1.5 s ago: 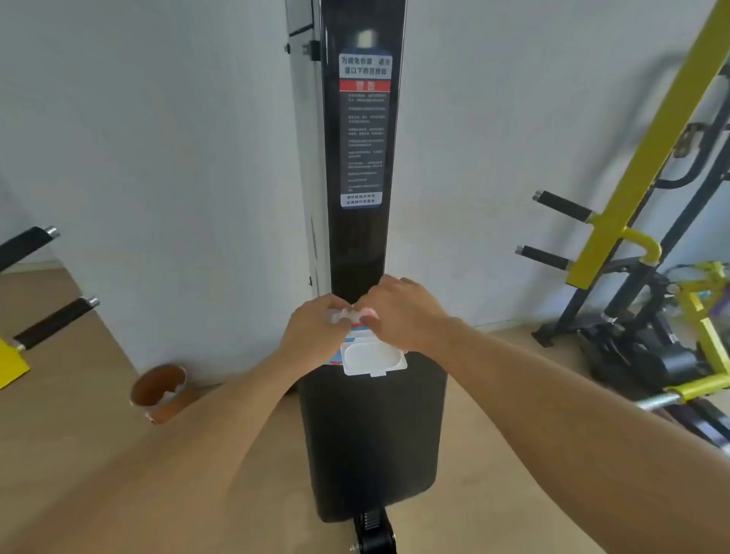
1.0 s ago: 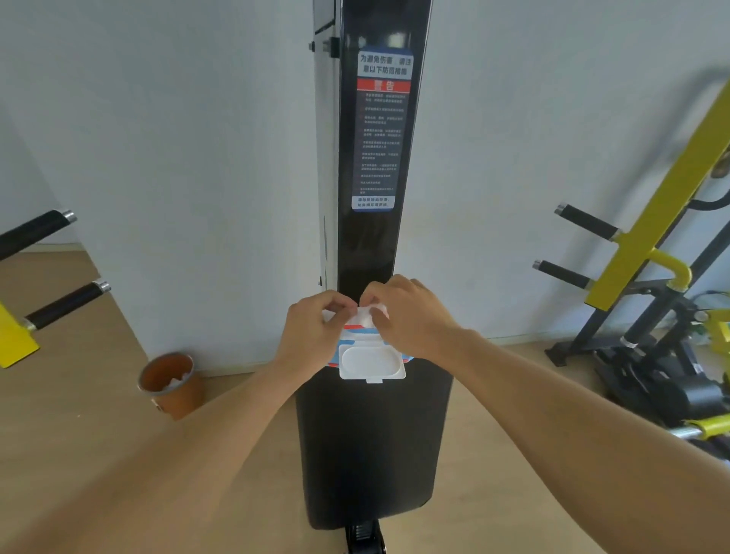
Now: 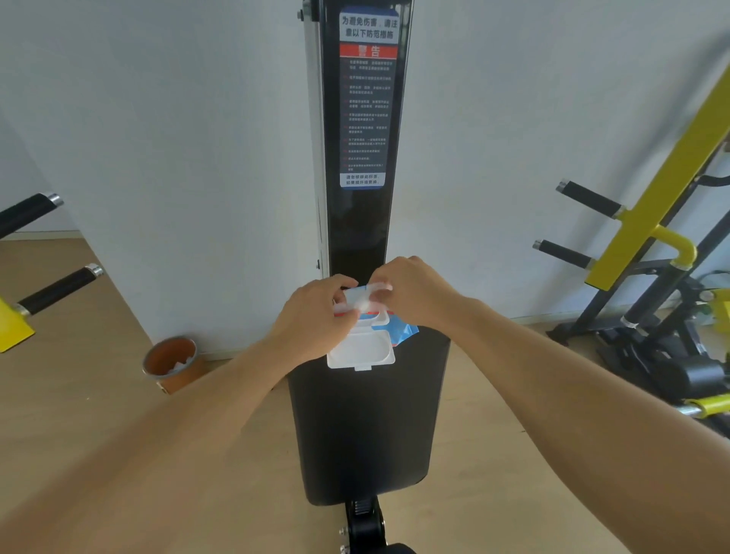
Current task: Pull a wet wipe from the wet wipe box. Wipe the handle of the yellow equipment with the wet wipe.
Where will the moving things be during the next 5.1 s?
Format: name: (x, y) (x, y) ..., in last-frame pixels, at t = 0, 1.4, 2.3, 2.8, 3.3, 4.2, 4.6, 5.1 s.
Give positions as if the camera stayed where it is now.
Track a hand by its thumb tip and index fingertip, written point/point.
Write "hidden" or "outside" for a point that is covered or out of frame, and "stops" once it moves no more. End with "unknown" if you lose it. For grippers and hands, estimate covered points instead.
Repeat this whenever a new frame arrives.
blue wet wipe pack with white lid: (365, 320) (372, 317) (349, 319) (374, 318) (338, 310) (338, 310) hidden hidden
white wet wipe: hidden (396, 175) (419, 370) (445, 345) (535, 403) outside (707, 395) (716, 292)
left hand: (354, 301)/(351, 283) (370, 310)/(361, 304) (342, 303)/(341, 279) (369, 293)/(363, 281) (550, 381)/(518, 371) outside/(729, 500) unknown
right hand: (372, 290)/(368, 292) (443, 123)/(446, 130) (364, 319)/(346, 300) (414, 281)/(406, 281) (557, 380)/(531, 355) outside (721, 398)/(695, 390) (712, 291)/(713, 298)

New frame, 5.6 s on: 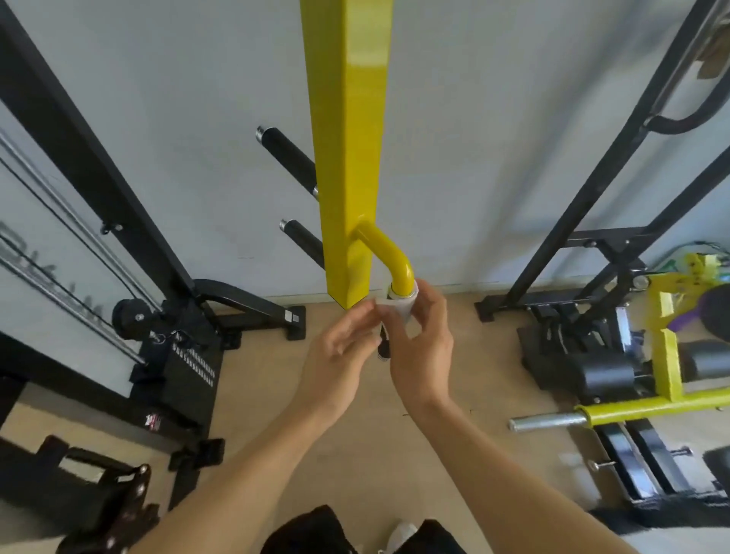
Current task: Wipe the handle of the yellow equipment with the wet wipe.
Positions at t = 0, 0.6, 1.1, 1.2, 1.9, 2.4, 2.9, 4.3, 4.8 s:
white wet wipe: (396, 308) (401, 299) (405, 290) (395, 314) (395, 323) (394, 316) (376, 350) (399, 308) (395, 318)
left hand: (375, 335)/(384, 301) (405, 265)/(409, 235) (408, 265)/(414, 233) (405, 264)/(414, 234) (392, 263)/(417, 242) (376, 273)/(411, 249) (345, 374)/(353, 337) (403, 310)/(410, 295) (414, 341)/(404, 296)
right hand: (387, 308)/(408, 284) (391, 296)/(391, 290) (391, 288)/(394, 289) (384, 311)/(388, 312) (382, 309)/(393, 314) (374, 306)/(384, 308) (381, 352)/(382, 323) (403, 311)/(399, 293) (402, 320)/(398, 294)

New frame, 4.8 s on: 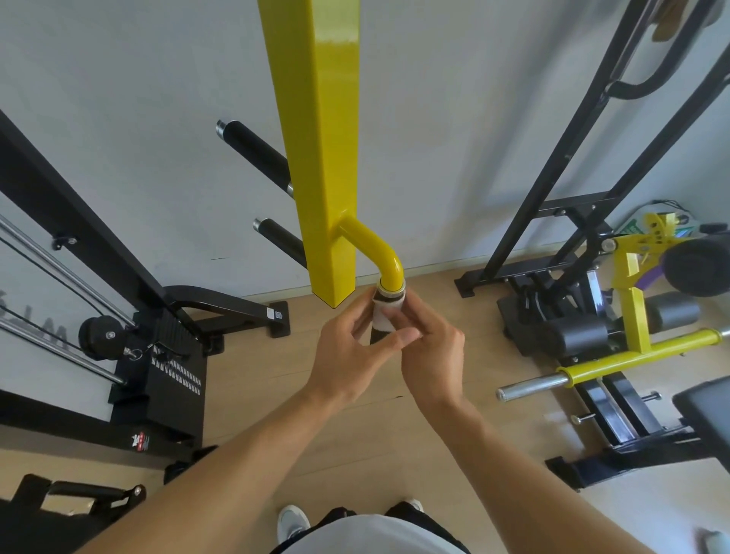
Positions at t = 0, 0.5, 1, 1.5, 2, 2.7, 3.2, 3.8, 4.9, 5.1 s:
white wet wipe: (388, 313) (386, 314) (384, 328) (392, 334) (381, 299) (395, 294) (394, 319) (380, 338) (274, 234) (280, 239)
left hand: (410, 334)/(395, 289) (413, 339)/(394, 287) (411, 349)/(392, 301) (403, 347)/(386, 312) (359, 370)/(332, 337) (380, 289)/(317, 255) (363, 182)/(311, 149) (354, 189)/(302, 147) (269, 219)/(272, 212) (270, 220)/(277, 216)
right hand: (395, 314)/(388, 287) (392, 313)/(387, 288) (391, 324)/(383, 305) (386, 332)/(383, 316) (360, 296)/(368, 297) (376, 298)/(380, 302) (374, 321)/(379, 330) (365, 348)/(370, 344) (282, 262)/(291, 215) (278, 251)/(299, 221)

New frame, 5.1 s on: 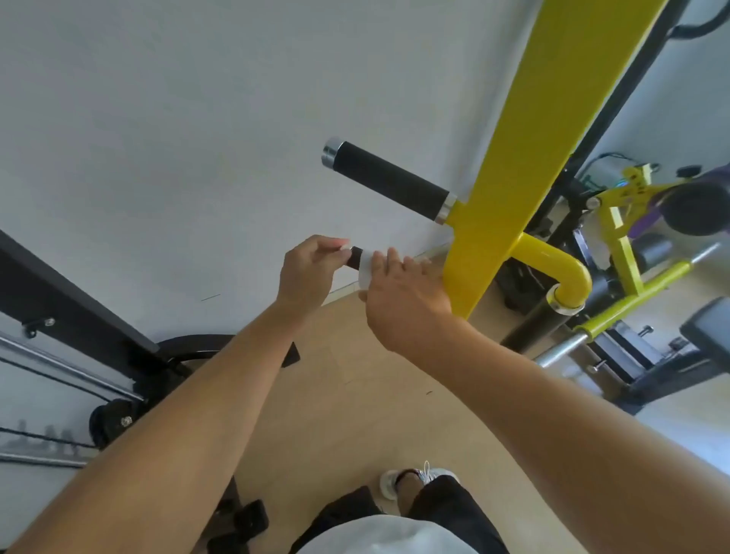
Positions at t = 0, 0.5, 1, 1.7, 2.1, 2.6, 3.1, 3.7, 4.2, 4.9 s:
white wet wipe: (366, 270) (375, 271) (367, 271) (368, 265) (386, 276) (344, 258) (376, 287) (355, 278) stops
left hand: (346, 250)/(349, 244) (349, 249)/(361, 245) (348, 246)/(355, 238) (362, 258)/(355, 235) (344, 247)/(361, 240) (330, 247)/(337, 225) (337, 255)/(354, 246) (335, 259)/(353, 253) (337, 258)/(351, 249) (330, 258)/(343, 252)
right hand: (371, 284)/(382, 244) (394, 270)/(402, 262) (388, 265)/(395, 252) (380, 273)/(392, 254) (406, 285)/(412, 265) (351, 269)/(359, 256) (369, 311)/(393, 256) (364, 277)/(368, 268) (368, 277)/(374, 266) (380, 295)/(388, 270)

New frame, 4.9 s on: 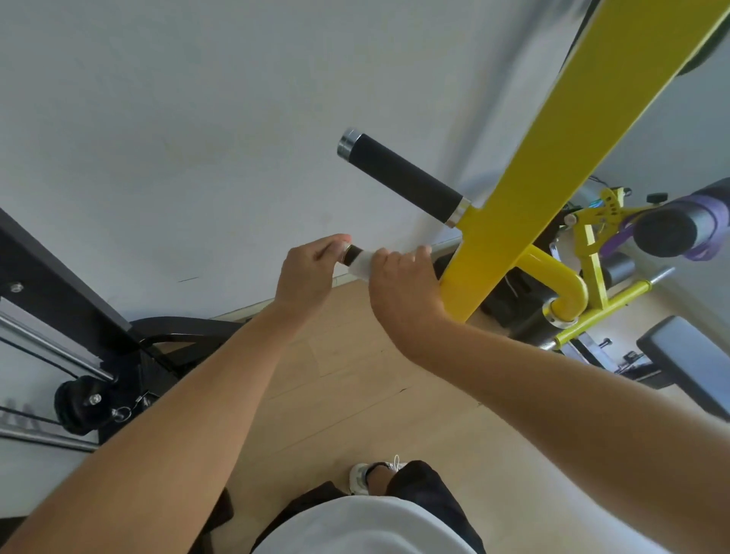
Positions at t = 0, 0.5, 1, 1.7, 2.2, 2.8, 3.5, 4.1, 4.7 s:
white wet wipe: (362, 265) (354, 271) (343, 260) (373, 278) (371, 294) (379, 241) (393, 143) (398, 131) (403, 121)
left hand: (336, 241)/(347, 237) (339, 244)/(352, 242) (331, 245)/(347, 243) (342, 241)/(355, 237) (341, 242)/(357, 239) (342, 241)/(357, 240) (316, 123)/(324, 115) (366, 115)/(367, 113) (375, 90)/(377, 89)
right hand: (382, 282)/(391, 259) (365, 277)/(371, 249) (355, 273)/(358, 255) (395, 291)/(394, 265) (374, 277)/(389, 253) (378, 276)/(381, 258) (410, 144)/(393, 126) (405, 189)/(412, 108) (388, 130)/(405, 120)

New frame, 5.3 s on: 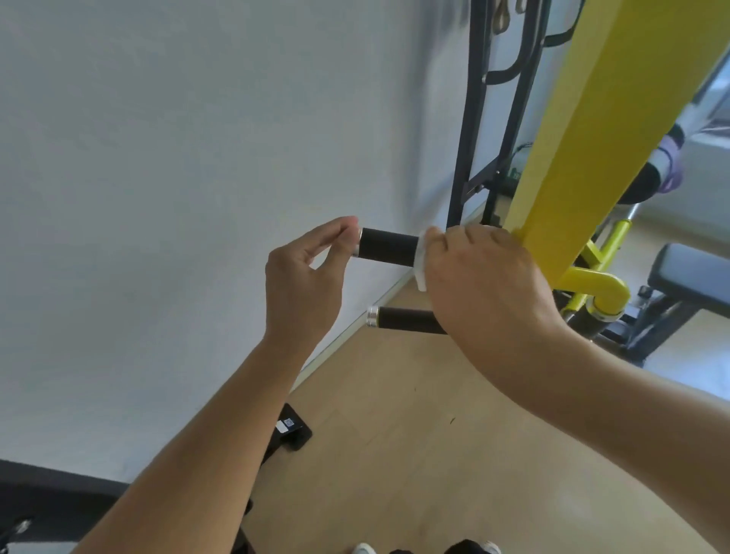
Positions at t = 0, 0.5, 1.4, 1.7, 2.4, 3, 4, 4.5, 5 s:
white wet wipe: (421, 264) (434, 270) (408, 269) (373, 263) (390, 257) (350, 261) (389, 246) (389, 222) (376, 254)
left hand: (353, 225)/(355, 216) (345, 234)/(342, 222) (342, 236)/(341, 223) (348, 235)/(346, 221) (346, 238)/(345, 220) (333, 242)/(335, 228) (352, 229)/(355, 226) (356, 220)/(356, 208) (349, 224)/(351, 211)
right hand: (438, 265)/(436, 231) (453, 280)/(472, 245) (413, 271)/(407, 244) (370, 274)/(369, 235) (349, 299)/(367, 229) (358, 288)/(354, 238) (393, 303)/(385, 224) (392, 288)/(387, 214) (376, 257)/(369, 217)

